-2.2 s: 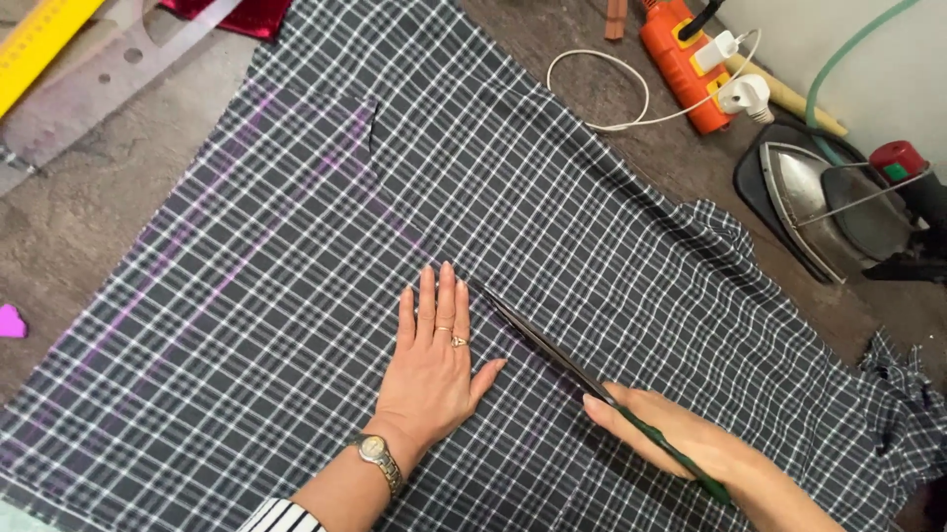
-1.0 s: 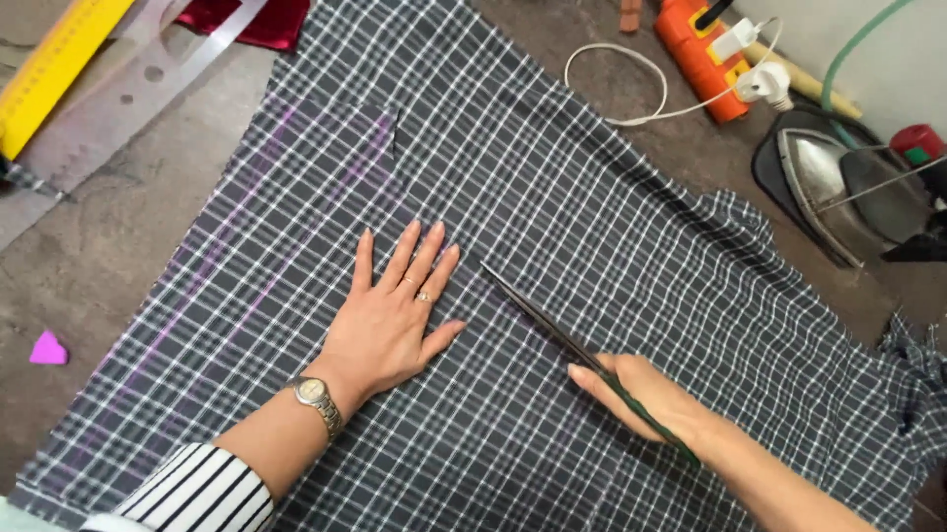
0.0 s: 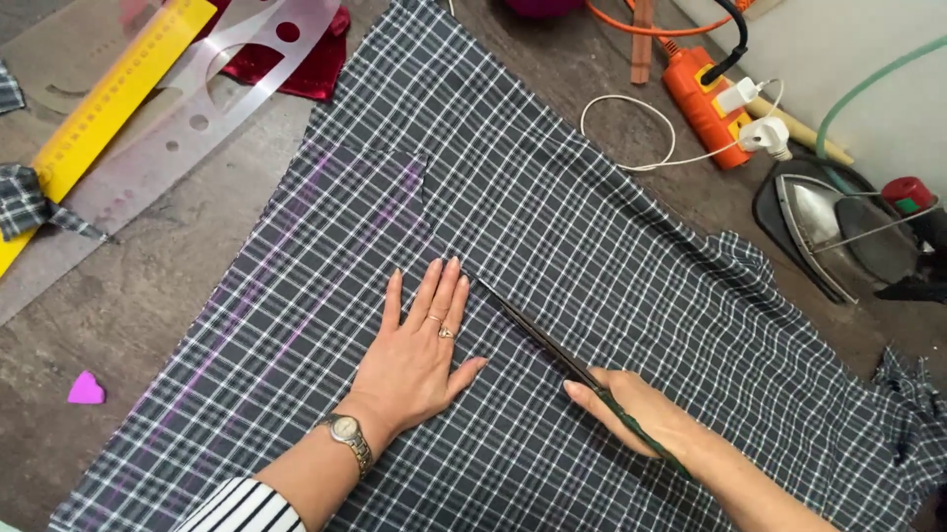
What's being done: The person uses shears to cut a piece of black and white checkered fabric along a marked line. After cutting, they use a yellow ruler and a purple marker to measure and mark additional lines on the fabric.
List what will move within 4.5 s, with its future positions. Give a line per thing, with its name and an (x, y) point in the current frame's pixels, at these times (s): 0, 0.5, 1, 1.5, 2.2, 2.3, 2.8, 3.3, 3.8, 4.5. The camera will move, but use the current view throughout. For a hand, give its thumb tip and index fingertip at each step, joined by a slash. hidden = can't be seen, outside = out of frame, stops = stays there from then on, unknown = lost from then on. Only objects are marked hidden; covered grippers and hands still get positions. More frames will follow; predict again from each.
green-handled shears: (584, 377) (576, 369) (566, 367) (547, 355) (532, 354) (534, 356) (512, 351) (497, 349) (459, 337) (427, 334)
left hand: (492, 364)/(468, 279) (489, 362)/(451, 274) (487, 360)/(451, 274) (419, 248)/(416, 177) (418, 243)/(416, 173) (420, 242)/(415, 170) (424, 241)/(418, 170) (418, 241)/(412, 170) (393, 214)/(416, 159) (384, 213)/(408, 153)
right hand: (566, 387)/(583, 409) (548, 374)/(557, 407) (542, 377)/(570, 400) (524, 364)/(556, 393) (510, 368)/(534, 398) (511, 367)/(538, 399) (482, 344)/(518, 382) (461, 348)/(496, 390) (426, 330)/(455, 377) (399, 326)/(417, 375)

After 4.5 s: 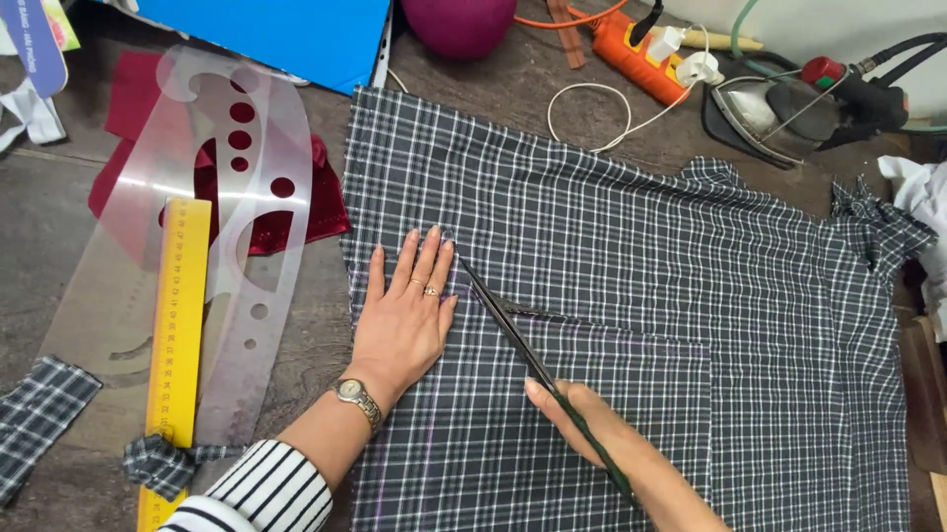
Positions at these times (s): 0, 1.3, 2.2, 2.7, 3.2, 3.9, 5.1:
green-handled shears: (545, 380) (504, 373) (542, 368) (591, 305) (571, 207) (559, 192) (541, 197)
left hand: (454, 300)/(449, 243) (456, 300)/(448, 241) (460, 304)/(450, 245) (493, 324)/(466, 273) (492, 312)/(474, 261) stops
right hand: (520, 384)/(557, 415) (478, 368)/(505, 408) (531, 374)/(538, 412) (587, 294)/(589, 341) (572, 217)/(593, 236) (566, 209)/(582, 213) (546, 220)/(575, 197)

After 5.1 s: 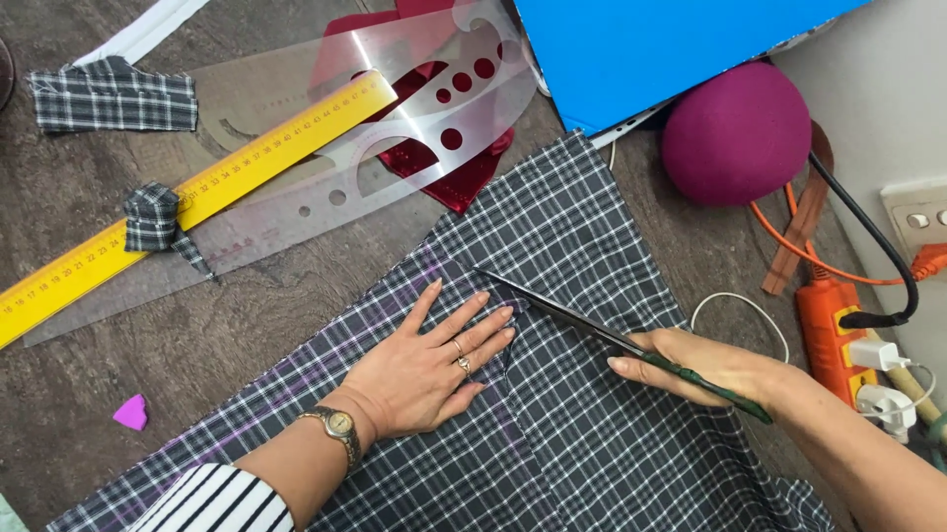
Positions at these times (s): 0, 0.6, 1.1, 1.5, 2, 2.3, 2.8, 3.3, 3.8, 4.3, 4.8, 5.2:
green-handled shears: (626, 346) (619, 343) (596, 333) (592, 337) (593, 341) (590, 342) (586, 360) (540, 382) (519, 390) (512, 392) (498, 382) (520, 373)
left hand: (486, 396)/(516, 331) (485, 395)/(515, 332) (485, 394)/(514, 332) (487, 392)/(509, 325) (431, 324)/(446, 269) (431, 323)/(445, 268) (430, 321)/(446, 266) (435, 328)/(440, 267) stops
right hand: (609, 368)/(656, 378) (604, 366)/(644, 380) (578, 350)/(614, 367) (576, 357)/(612, 374) (578, 360)/(609, 389) (577, 362)/(605, 393) (574, 378)/(600, 411) (516, 394)/(551, 430) (491, 393)/(533, 435) (485, 394)/(533, 445) (472, 383)/(507, 424) (492, 381)/(531, 420)

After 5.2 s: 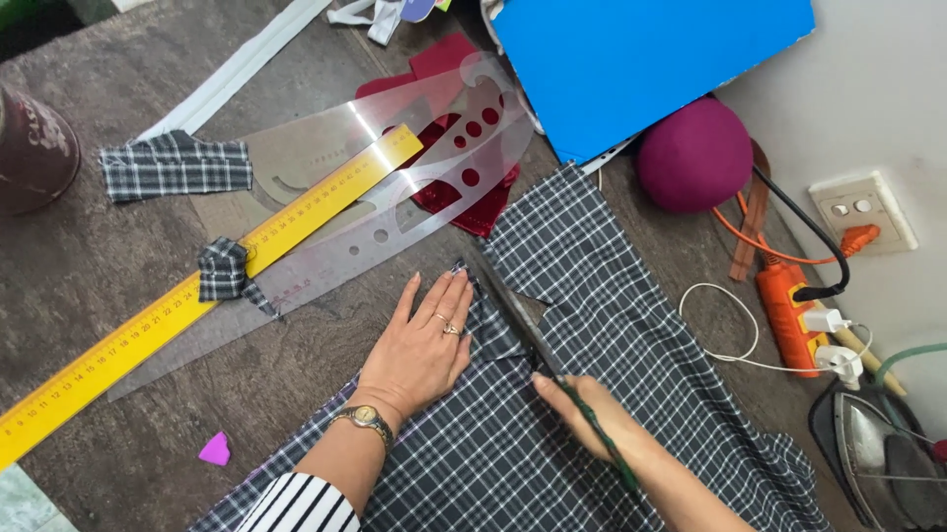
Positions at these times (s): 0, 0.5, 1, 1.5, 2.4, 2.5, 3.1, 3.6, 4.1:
green-handled shears: (553, 369) (580, 447) (463, 424) (357, 408) (386, 347) stops
left hand: (475, 341)/(473, 284) (471, 340)/(476, 287) (438, 241)/(447, 245) (452, 235)/(449, 242) (468, 237)/(463, 246) (469, 237)/(464, 246) (462, 234)/(460, 242) stops
right hand: (530, 380)/(569, 409) (558, 463)/(558, 481) (451, 420)/(433, 461) (366, 414)/(304, 430) (388, 337)/(335, 365) (387, 336)/(337, 366) (382, 324)/(339, 368) (381, 333)/(335, 373) (380, 334)/(333, 380)

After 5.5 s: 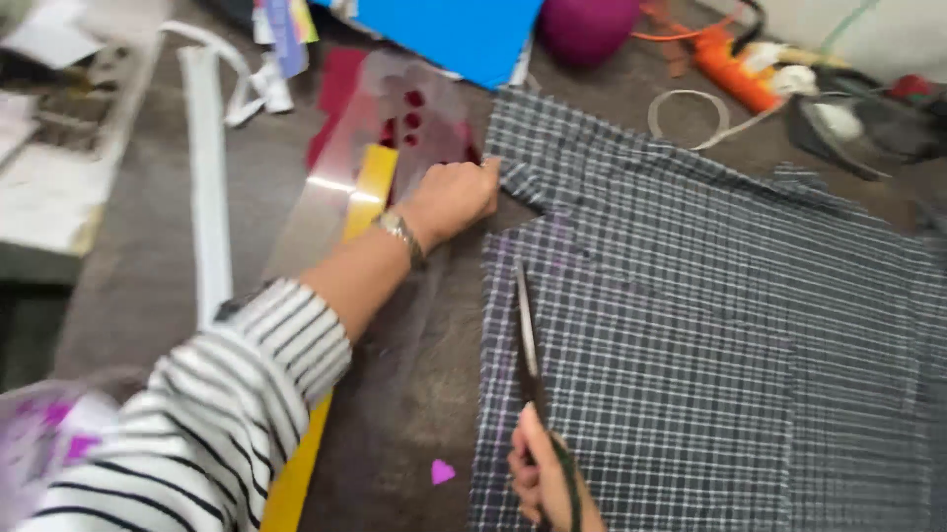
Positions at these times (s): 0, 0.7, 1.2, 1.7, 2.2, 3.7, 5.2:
green-handled shears: (534, 402) (481, 436) (497, 447) (453, 389) (443, 362) (400, 344) (400, 344)
yellow ruler: (314, 421) (314, 421) (314, 421) (344, 331) (308, 320) (303, 295) hidden
purple tailor's chalk: (441, 471) (441, 471) (441, 471) hidden hidden (446, 469) outside
crumpled checkered fabric scrap: hidden (325, 337) (270, 293) (253, 325) (253, 325) (253, 325) hidden
clear French curve ruler with holes: (422, 155) (422, 155) (422, 155) (434, 278) (403, 236) (371, 275) hidden
left hand: (483, 194)/(480, 183) (332, 361)/(297, 317) (244, 339)/(245, 308) (396, 437)/(384, 384) (343, 374)/(342, 328) (266, 448)/(245, 409) unknown
right hand: (526, 406)/(519, 450) (460, 439)/(478, 483) (473, 444)/(490, 483) (419, 414)/(449, 406) (410, 391)/(441, 383) (442, 480)/(450, 483) outside

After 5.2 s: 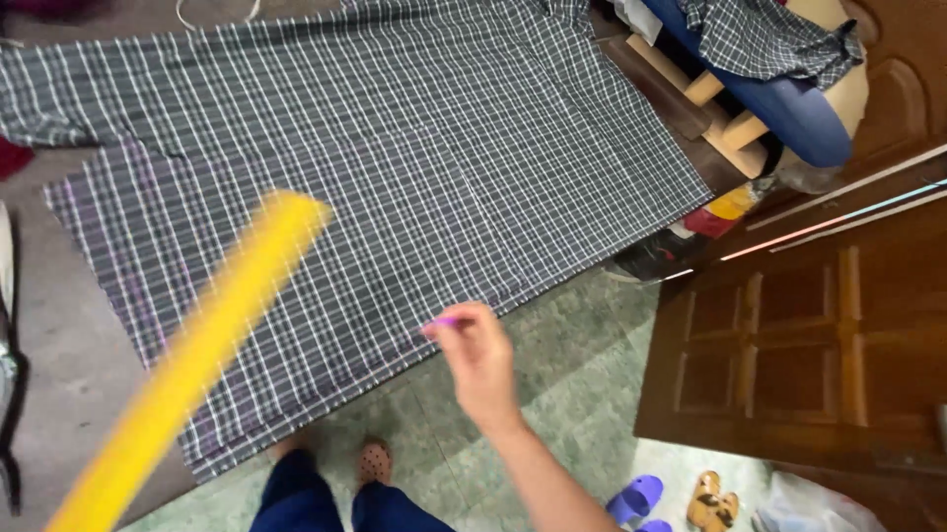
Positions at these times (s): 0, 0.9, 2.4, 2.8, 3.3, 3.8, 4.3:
yellow ruler: hidden (423, 261) (392, 302) stops
purple tailor's chalk: (445, 322) (493, 361) (576, 281) (575, 236) (600, 150) (608, 159) (598, 152)
large black and white checkered fabric: (400, 96) (400, 96) (427, 119) (421, 101) (414, 111) (414, 125) (422, 120)
right hand: (437, 328)/(440, 321) (495, 357)/(492, 362) (574, 286)/(573, 284) (569, 237)/(566, 244) (598, 162)/(600, 156) (607, 163)/(606, 164) (595, 158)/(599, 157)

